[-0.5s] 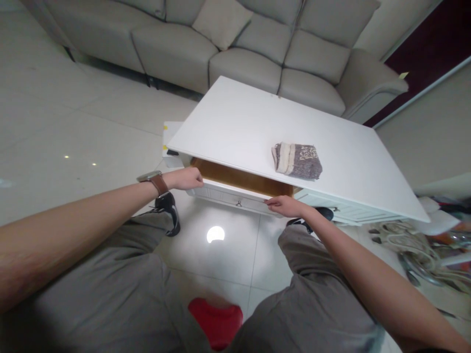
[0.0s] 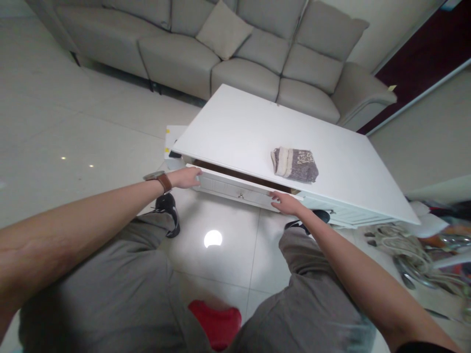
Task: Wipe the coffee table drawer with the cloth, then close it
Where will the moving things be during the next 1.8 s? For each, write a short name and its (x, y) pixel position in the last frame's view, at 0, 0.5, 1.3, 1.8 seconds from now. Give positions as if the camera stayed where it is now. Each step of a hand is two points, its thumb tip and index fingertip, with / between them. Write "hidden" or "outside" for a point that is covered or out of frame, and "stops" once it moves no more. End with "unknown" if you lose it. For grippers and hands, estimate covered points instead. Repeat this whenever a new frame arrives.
left hand: (199, 183)/(202, 175) (203, 181)/(204, 172) (200, 183)/(201, 164) (206, 189)/(210, 170)
right hand: (273, 203)/(269, 196) (270, 200)/(270, 194) (266, 200)/(275, 187) (263, 203)/(272, 186)

